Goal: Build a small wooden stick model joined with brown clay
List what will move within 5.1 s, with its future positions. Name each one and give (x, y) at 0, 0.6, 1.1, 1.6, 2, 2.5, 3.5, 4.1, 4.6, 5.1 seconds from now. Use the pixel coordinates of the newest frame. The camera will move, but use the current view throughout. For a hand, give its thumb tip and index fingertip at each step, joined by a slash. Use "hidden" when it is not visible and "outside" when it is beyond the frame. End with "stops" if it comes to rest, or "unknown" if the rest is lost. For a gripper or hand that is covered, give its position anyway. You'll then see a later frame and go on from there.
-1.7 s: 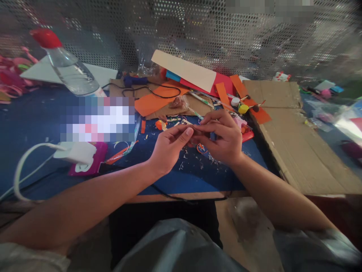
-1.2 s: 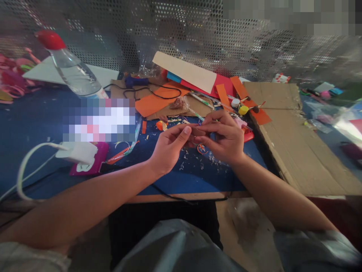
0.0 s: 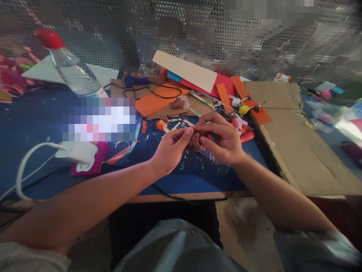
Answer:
brown clay piece: (196, 138) (200, 137) (199, 136) (199, 136) (198, 134) (201, 135) (200, 135) (200, 136) (214, 117) (196, 131)
left hand: (199, 128)/(193, 145) (202, 134)/(204, 136) (201, 133)/(204, 135) (200, 132)/(202, 138) (199, 130)/(199, 139) (202, 135)/(203, 135) (199, 134)/(199, 133) (199, 132)/(198, 126) (192, 135)/(192, 124) (169, 130)/(186, 114)
right hand: (198, 140)/(191, 129) (201, 136)/(193, 124) (201, 135)/(193, 125) (202, 135)/(193, 127) (203, 135)/(193, 121) (201, 138)/(192, 127) (204, 134)/(192, 126) (200, 140)/(195, 124) (211, 123)/(206, 113) (192, 130)/(190, 127)

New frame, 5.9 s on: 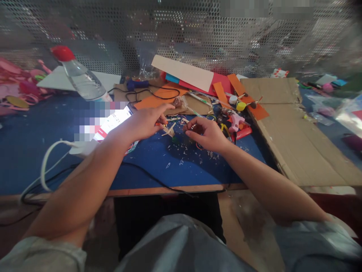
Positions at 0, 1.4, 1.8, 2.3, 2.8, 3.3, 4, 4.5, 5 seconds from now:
brown clay piece: (187, 129) (180, 136) (180, 136) (180, 136) (179, 135) (179, 135) (178, 135) (180, 135) (183, 131)
left hand: (163, 129)/(175, 109) (175, 138)/(174, 139) (176, 138)/(174, 139) (177, 139)/(174, 139) (175, 137)/(174, 138) (174, 136)/(174, 137) (172, 135)/(175, 138) (176, 138)/(175, 139) (176, 139)/(176, 125)
right hand: (185, 133)/(188, 131) (183, 139)/(182, 138) (184, 137)/(182, 136) (182, 137)/(181, 133) (180, 140)/(176, 133) (178, 140)/(175, 135) (178, 140)/(175, 135) (184, 135)/(175, 136) (182, 142)/(178, 125)

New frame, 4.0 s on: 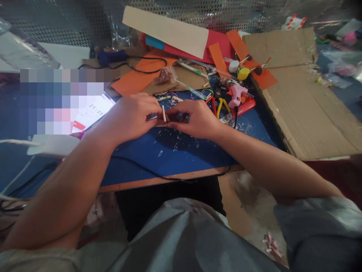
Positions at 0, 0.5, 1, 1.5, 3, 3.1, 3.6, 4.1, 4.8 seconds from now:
brown clay piece: (167, 118) (169, 117) (172, 112) (185, 83) (171, 113) (173, 115) (176, 119) stops
wooden stick model with orange and green caps: (161, 119) (161, 120) (161, 116) (165, 84) (165, 98) (166, 99) stops
left hand: (159, 119)/(164, 121) (164, 122)/(164, 122) (165, 122)/(163, 106) (151, 85)/(113, 45) (164, 92)/(164, 113) (167, 93)/(164, 113) (170, 96)/(164, 115) stops
right hand: (168, 124)/(164, 118) (173, 117)/(164, 120) (173, 126)/(167, 106) (174, 101)/(178, 80) (176, 113)/(172, 103) (176, 115)/(170, 109) (175, 114)/(166, 117) (177, 115)/(163, 115) (177, 113)/(162, 114)

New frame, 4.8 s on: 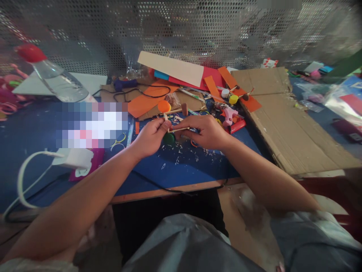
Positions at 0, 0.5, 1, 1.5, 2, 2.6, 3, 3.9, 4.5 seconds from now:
brown clay piece: (179, 135) (180, 135) (180, 136) (180, 136) (178, 130) (175, 127) (180, 127) stops
wooden stick model with orange and green caps: (173, 122) (172, 121) (172, 123) (172, 123) (168, 118) (166, 120) (168, 122) (167, 131) (167, 131)
left hand: (175, 119)/(168, 133) (177, 120)/(171, 132) (177, 120)/(169, 134) (178, 120)/(166, 135) (173, 117)/(171, 130) (175, 124)/(172, 130) (181, 122)/(176, 129) (175, 135)/(174, 112) (175, 135)/(178, 122)
right hand: (181, 131)/(169, 132) (181, 131)/(169, 132) (180, 132)/(171, 132) (184, 134)/(172, 132) (182, 131)/(173, 114) (174, 143)/(174, 118) (172, 135)/(174, 127) (175, 136)/(172, 132) (174, 137)/(175, 134)

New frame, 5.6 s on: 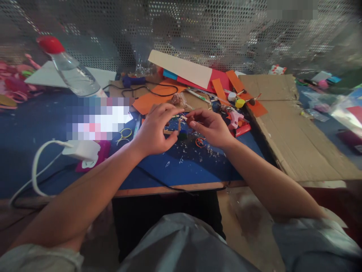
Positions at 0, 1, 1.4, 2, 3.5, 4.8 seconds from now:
brown clay piece: (190, 119) (187, 128) (188, 129) (186, 127) (187, 126) (185, 130)
left hand: (176, 132)/(185, 111) (188, 132)/(185, 125) (185, 132)/(187, 127) (187, 132)/(186, 125) (190, 132)/(186, 123) (190, 136)/(188, 131)
right hand: (188, 124)/(186, 118) (189, 133)/(188, 125) (188, 135)/(185, 123) (188, 135)/(186, 125) (187, 133)/(187, 118) (184, 138)/(182, 125)

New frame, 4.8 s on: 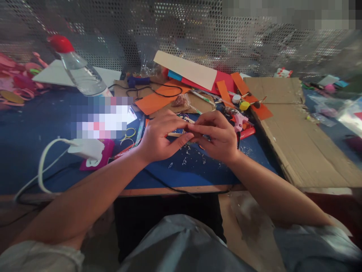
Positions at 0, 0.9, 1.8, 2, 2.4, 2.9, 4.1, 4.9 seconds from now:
left hand: (195, 137)/(193, 132) (196, 134)/(194, 136) (196, 134)/(195, 132) (197, 137)/(196, 134) (200, 140)/(197, 134) (200, 141)/(197, 135) (201, 144)/(200, 137) (203, 142)/(190, 142)
right hand: (189, 139)/(188, 126) (190, 142)/(192, 126) (192, 138)/(189, 125) (194, 134)/(190, 125) (194, 134)/(189, 127) (196, 134)/(191, 126) (195, 133)/(189, 128) (193, 144)/(191, 122)

